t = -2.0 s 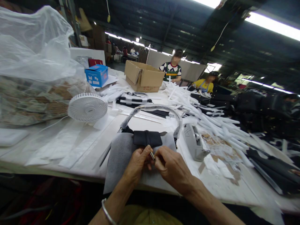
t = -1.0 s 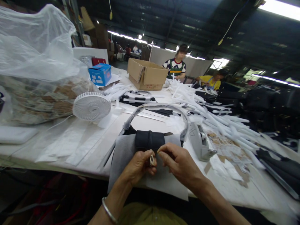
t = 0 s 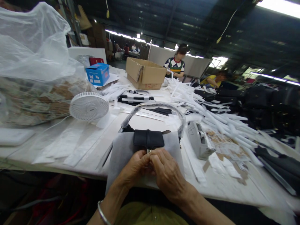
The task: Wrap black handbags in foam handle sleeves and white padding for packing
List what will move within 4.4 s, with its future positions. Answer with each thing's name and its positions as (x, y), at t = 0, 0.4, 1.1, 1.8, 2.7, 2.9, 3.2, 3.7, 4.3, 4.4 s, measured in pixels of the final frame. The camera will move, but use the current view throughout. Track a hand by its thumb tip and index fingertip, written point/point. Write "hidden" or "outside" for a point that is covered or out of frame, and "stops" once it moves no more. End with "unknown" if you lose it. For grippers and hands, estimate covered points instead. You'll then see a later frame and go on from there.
black handbag with gold clasp: (148, 144) (148, 145) (147, 146) (146, 143) (148, 133) (148, 132) (149, 132) (150, 134) (146, 133) (147, 133)
white foam padding sheet: (122, 154) (121, 155) (120, 155) (120, 153) (159, 147) (159, 146) (130, 136) (132, 132) (130, 131) (130, 131)
left hand: (152, 155)/(155, 157) (154, 165)/(149, 161) (149, 158)/(149, 161) (148, 153)/(149, 160) (148, 135)/(147, 142) (149, 136)/(146, 143) (145, 137)/(144, 143) (142, 146)/(142, 141) (132, 156)/(136, 149) (133, 156)/(137, 149)
right hand: (154, 161)/(151, 166) (152, 162)/(151, 168) (155, 145)/(156, 150) (145, 161)/(144, 162) (219, 210)/(212, 195) (206, 183)/(199, 174) (140, 148)/(145, 132) (142, 148)/(146, 134) (145, 151)/(148, 133) (145, 151)/(148, 132)

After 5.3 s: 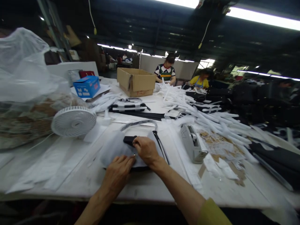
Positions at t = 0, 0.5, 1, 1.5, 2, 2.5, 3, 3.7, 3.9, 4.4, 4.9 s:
white foam padding sheet: (116, 149) (113, 150) (113, 151) (114, 151) (114, 149) (116, 147) (127, 152) (136, 156) (135, 156) (136, 160) (133, 158)
left hand: (124, 168)/(135, 159) (130, 162)/(135, 161) (127, 165)/(135, 160) (127, 166)/(135, 161) (125, 164)/(136, 161) (123, 167)/(135, 159) (120, 158)/(127, 148) (126, 169)/(134, 153) (117, 166)/(132, 154) (117, 170)/(133, 157) (129, 166)/(133, 154)
right hand: (135, 144)/(134, 144) (138, 156)/(136, 157) (137, 159)/(131, 159) (134, 157)/(135, 159) (136, 156)/(137, 158) (134, 154)/(135, 155) (139, 151)/(139, 144) (153, 171)/(144, 151) (155, 166)/(145, 152) (153, 161)/(143, 156) (148, 173)/(140, 159)

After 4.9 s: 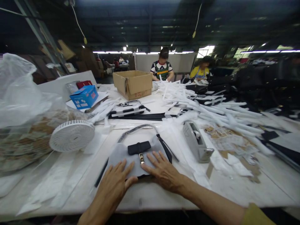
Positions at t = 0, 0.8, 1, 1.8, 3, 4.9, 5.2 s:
white foam padding sheet: (135, 166) (137, 162) (137, 162) (135, 160) (118, 157) (124, 150) (124, 150)
left hand: (131, 174)/(134, 161) (131, 159)/(131, 147) (131, 158)/(129, 146) (131, 153)/(129, 145) (132, 170)/(143, 161) unknown
right hand: (152, 179)/(142, 165) (149, 147)/(149, 140) (148, 148)/(149, 141) (143, 158)/(141, 148) (150, 174)/(139, 156) (196, 186)/(190, 179) (197, 188)/(190, 181)

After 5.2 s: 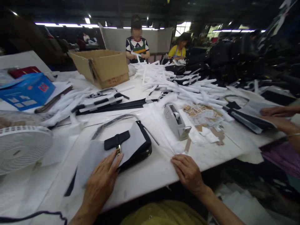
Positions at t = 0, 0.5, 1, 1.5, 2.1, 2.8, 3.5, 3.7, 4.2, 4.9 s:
left hand: (117, 167)/(122, 155) (118, 166)/(122, 154) (148, 178)/(150, 178) (148, 169)/(148, 171) (147, 171)/(150, 173) (147, 173)/(150, 174) (148, 173)/(150, 175) (147, 174)/(150, 175) stops
right hand: (178, 166)/(171, 161) (177, 165)/(171, 161) (178, 165)/(172, 161) (157, 152)/(156, 153) (150, 151)/(152, 148) (149, 148)/(149, 148) (158, 173)/(161, 174) (166, 197)/(169, 200) (188, 177)/(192, 179) (181, 193)/(184, 196)

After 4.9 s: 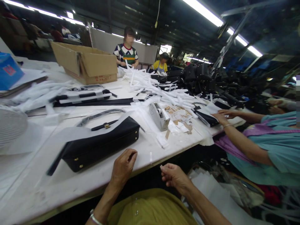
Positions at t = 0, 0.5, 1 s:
right hand: (162, 165)/(164, 169) (153, 162)/(153, 165) (151, 164)/(153, 166)

